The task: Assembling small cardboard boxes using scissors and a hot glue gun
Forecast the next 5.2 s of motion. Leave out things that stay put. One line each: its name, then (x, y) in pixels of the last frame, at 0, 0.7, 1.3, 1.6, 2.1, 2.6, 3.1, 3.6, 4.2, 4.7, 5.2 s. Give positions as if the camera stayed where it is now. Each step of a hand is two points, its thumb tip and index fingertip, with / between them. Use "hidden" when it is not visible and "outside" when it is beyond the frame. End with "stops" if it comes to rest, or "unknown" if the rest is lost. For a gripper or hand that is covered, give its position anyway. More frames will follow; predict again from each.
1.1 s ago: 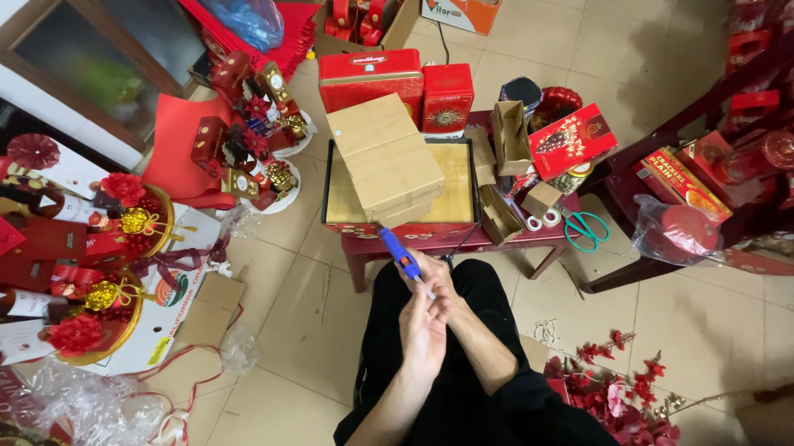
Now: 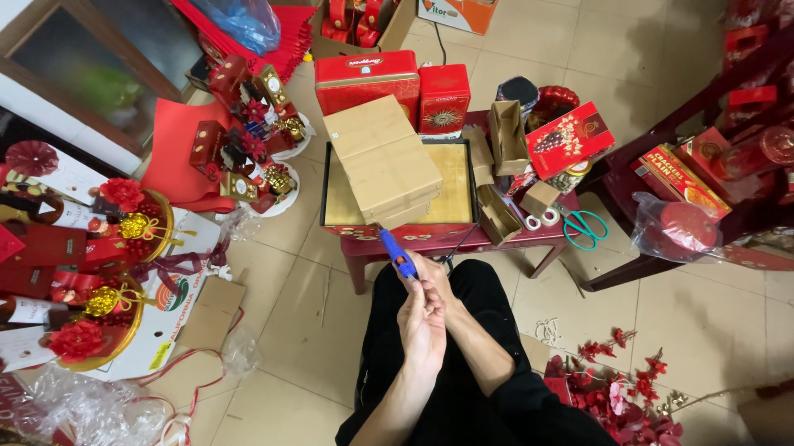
blue hot glue gun: (398, 253) (403, 254) (404, 255) (404, 256) (405, 259) (460, 249) (515, 212) (504, 212) stops
taped brown cardboard box assembly: (382, 160) (382, 160) (382, 160) (382, 160) (382, 160) (382, 160) (382, 160) (382, 160) (386, 156) (373, 79) (382, 89)
left hand: (415, 287)/(427, 282) (414, 286)/(427, 282) (411, 279)/(427, 281) (411, 280)/(426, 281) (426, 279)/(440, 283) (474, 319)/(487, 311) (448, 322)/(456, 317) (315, 246)/(322, 241) (354, 150)/(322, 153) (387, 131)/(325, 106) (402, 128)/(350, 143)
right hand: (400, 272)/(398, 261) (405, 273)/(401, 261) (407, 276)/(403, 265) (413, 277)/(403, 269) (411, 282)/(403, 269) (445, 263)/(448, 265) (507, 218)/(503, 233) (527, 217)/(526, 220) (411, 139)/(414, 131) (418, 141)/(408, 92) (394, 135)/(396, 107)

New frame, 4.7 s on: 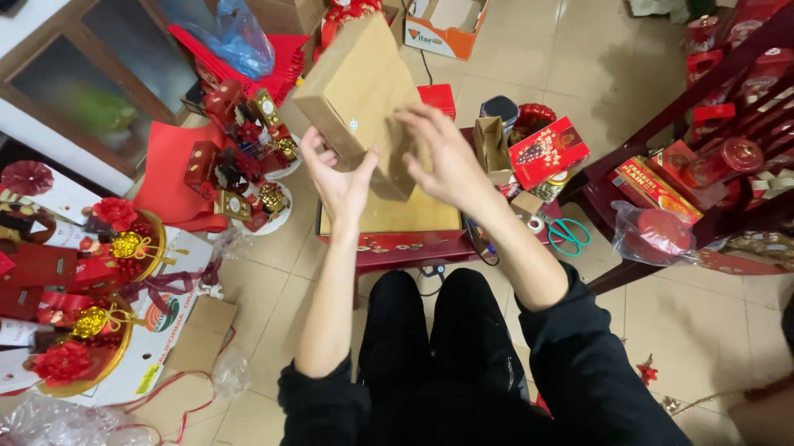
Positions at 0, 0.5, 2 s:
taped brown cardboard box assembly: (362, 102) (371, 111) (403, 134)
left hand: (377, 150)/(316, 128) (391, 147)/(341, 162) (398, 217)/(349, 170)
right hand: (406, 159)/(396, 114) (384, 154)/(385, 127) (439, 151)/(433, 116)

